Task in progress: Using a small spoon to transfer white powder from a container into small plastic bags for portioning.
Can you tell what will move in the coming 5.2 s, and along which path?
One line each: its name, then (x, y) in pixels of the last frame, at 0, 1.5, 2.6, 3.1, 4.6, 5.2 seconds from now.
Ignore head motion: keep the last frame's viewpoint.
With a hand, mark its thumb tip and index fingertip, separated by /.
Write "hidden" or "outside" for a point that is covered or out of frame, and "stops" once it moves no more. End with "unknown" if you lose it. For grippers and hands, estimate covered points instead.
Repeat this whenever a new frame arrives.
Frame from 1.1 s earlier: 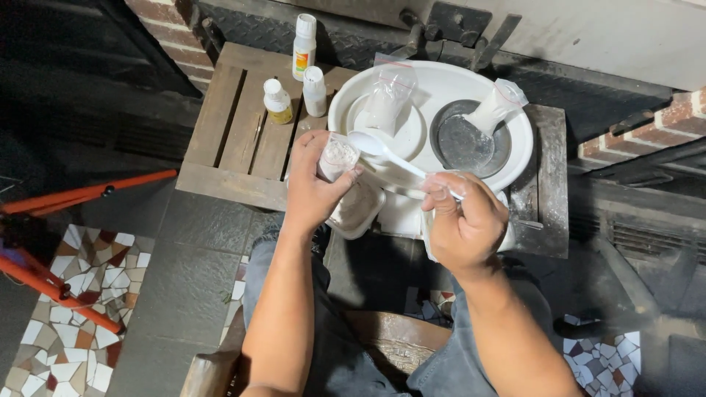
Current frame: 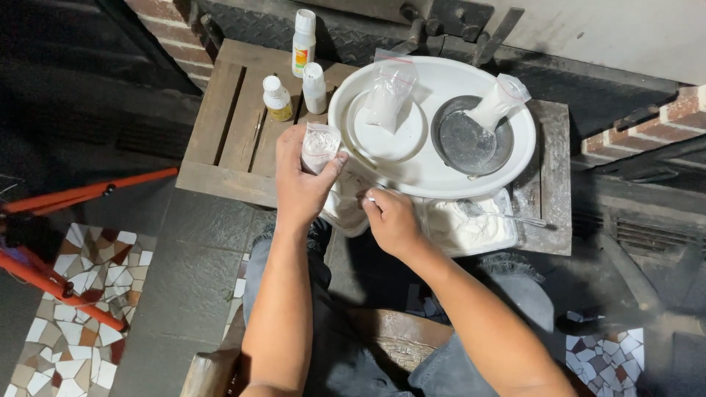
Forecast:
white plastic spoon: (368, 197) (392, 179) (364, 185) (368, 184) (408, 163) (377, 189)
small plastic bag of white powder: (319, 149) (315, 148) (312, 147) (313, 147) (334, 152) (312, 146)
left hand: (347, 155)/(318, 127) (341, 151)/(311, 125) (340, 152)/(310, 127) (340, 152)/(311, 127) (359, 162)/(334, 134) (341, 147)/(309, 123)
right hand: (365, 198)/(365, 196) (430, 176)/(418, 174) (378, 187)/(375, 182) (378, 182)/(377, 174) (451, 178)/(438, 184) (382, 197)/(376, 198)

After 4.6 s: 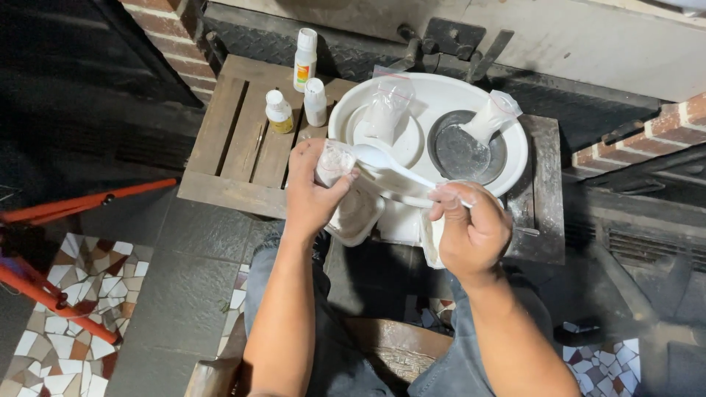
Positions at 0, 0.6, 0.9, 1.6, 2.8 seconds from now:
white plastic spoon: (406, 173) (376, 198) (374, 194) (389, 194) (380, 193)
small plastic bag of white powder: (334, 162) (313, 157) (317, 157) stops
left hand: (358, 172)/(334, 146) (341, 157)/(311, 134) (343, 162)/(314, 137) (344, 160)/(313, 133) (342, 165)/(323, 138)
right hand: (447, 187)/(435, 193) (380, 206)/(374, 207) (389, 203)/(384, 204) (415, 189)/(405, 193) (403, 198)/(390, 192)

